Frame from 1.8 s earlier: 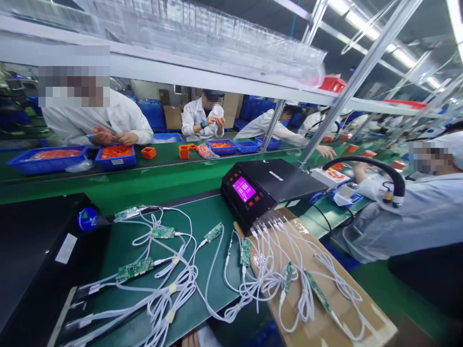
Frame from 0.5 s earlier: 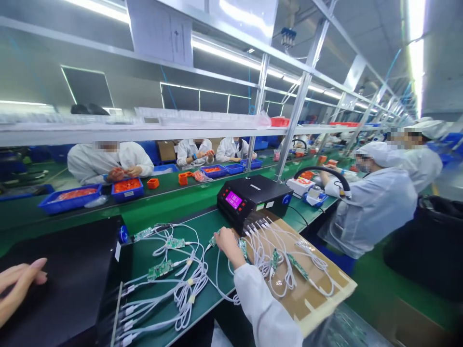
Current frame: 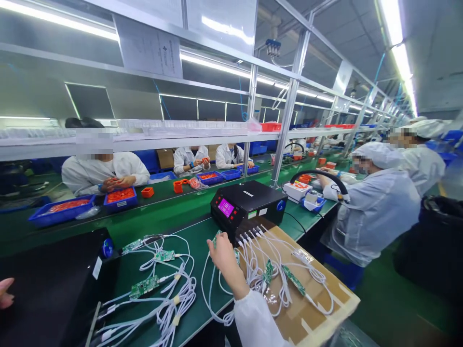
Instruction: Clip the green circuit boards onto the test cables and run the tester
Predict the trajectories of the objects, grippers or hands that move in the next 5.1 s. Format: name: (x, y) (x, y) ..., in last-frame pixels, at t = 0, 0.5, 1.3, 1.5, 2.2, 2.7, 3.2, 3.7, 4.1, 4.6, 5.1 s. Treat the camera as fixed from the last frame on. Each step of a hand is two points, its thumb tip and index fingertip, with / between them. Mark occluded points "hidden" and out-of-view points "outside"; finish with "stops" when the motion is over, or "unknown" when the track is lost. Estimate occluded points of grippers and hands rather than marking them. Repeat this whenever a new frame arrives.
green circuit board: (216, 238) (205, 242) hidden hidden (198, 217) (211, 240) hidden hidden hidden hidden hidden
green circuit board: (223, 255) (223, 255) (223, 255) (223, 255) (223, 255) (222, 253) (222, 252) (223, 246) (224, 242) hidden hidden
white test cable: (211, 299) (206, 286) (215, 298) (217, 299) (210, 319) (203, 306) (203, 306) (203, 306) hidden hidden hidden
right hand: (211, 240)/(212, 242) (208, 250)/(201, 245) (222, 243)/(215, 252) (224, 242)/(216, 251) (210, 258)/(207, 267) (218, 257)/(217, 252) (230, 255)/(228, 242) (229, 245)/(225, 243) (226, 252)/(224, 249) (220, 265)/(220, 268) (235, 258)/(231, 252)

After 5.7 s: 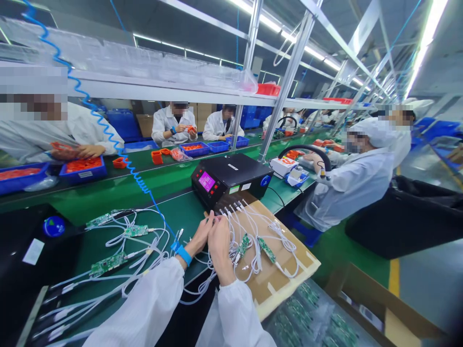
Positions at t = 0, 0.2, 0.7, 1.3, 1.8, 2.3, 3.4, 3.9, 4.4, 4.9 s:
green circuit board: hidden hidden (216, 221) (208, 223) (205, 224) (205, 221) (232, 223) hidden hidden hidden
green circuit board: (244, 245) (244, 245) (244, 245) (244, 245) (244, 245) (244, 245) (245, 244) (264, 237) (251, 225) (258, 237)
left hand: (215, 211)/(222, 220) (214, 208)/(222, 220) (216, 208)/(218, 221) (199, 202)/(207, 216) (191, 207)/(201, 213) (196, 202)/(203, 212) (248, 225)/(241, 227) (266, 223)/(261, 235) (247, 201)/(246, 214) (247, 199)/(247, 212)
right hand: (217, 219)/(214, 219) (217, 219)/(214, 220) (218, 222)/(215, 220) (210, 230)/(208, 228) (209, 235)/(208, 237) (210, 233)/(207, 235) (252, 233)/(249, 238) (265, 231)/(258, 238) (255, 244)/(248, 250) (254, 248)/(244, 251)

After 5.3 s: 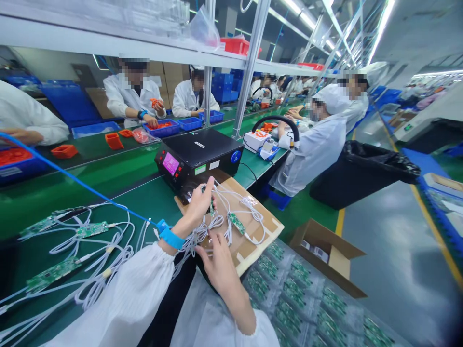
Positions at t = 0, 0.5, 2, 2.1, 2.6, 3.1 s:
green circuit board: (237, 224) (231, 216) (245, 205) (243, 206) (242, 207) (235, 205)
left hand: (216, 176)/(213, 189) (232, 201)/(226, 205) (243, 196)/(244, 204) (242, 195)/(243, 202) (235, 187)/(236, 196) (225, 179)/(233, 190)
right hand: (199, 246)/(202, 234) (235, 209)/(233, 212) (250, 200)/(247, 206) (252, 198)/(246, 204) (241, 217)/(243, 223) (235, 230)/(237, 218)

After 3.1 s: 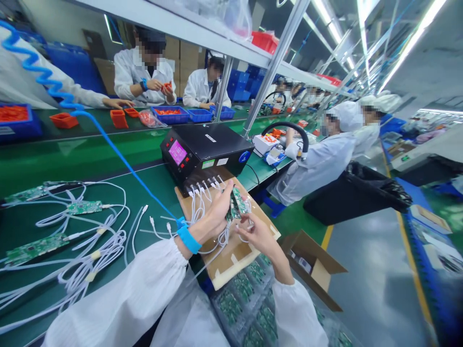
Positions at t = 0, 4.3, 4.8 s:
left hand: (235, 178)/(242, 190) outside unknown

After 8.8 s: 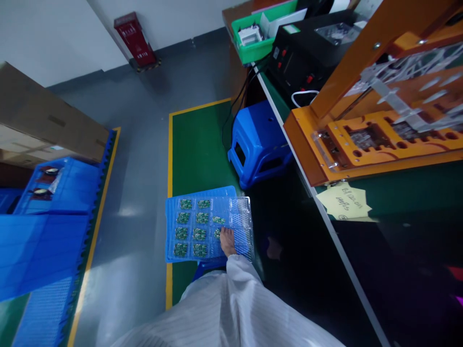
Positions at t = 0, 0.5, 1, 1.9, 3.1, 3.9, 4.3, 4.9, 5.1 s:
bunch of green circuit boards: (218, 232) (220, 235) (260, 306) hidden hidden hidden hidden hidden hidden

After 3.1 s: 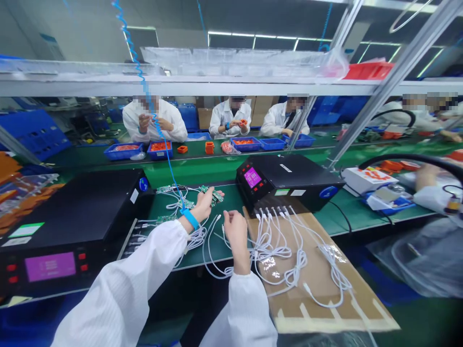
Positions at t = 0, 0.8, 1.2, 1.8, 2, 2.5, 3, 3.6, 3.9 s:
left hand: (217, 186)/(217, 189) (217, 191)/(211, 192) (218, 191)/(208, 193) (219, 191)/(213, 190) (219, 191)/(211, 191) (220, 194)/(209, 192) (221, 199)/(212, 195) (223, 195)/(216, 191) (228, 200)/(225, 199)
right hand: (224, 209)/(224, 212) (216, 210)/(216, 210) (218, 209)/(218, 210) (219, 210)/(218, 211) (218, 211)/(217, 211) (218, 212)/(218, 212) (217, 214)/(217, 215) (226, 211)/(226, 209) (230, 203)/(229, 200)

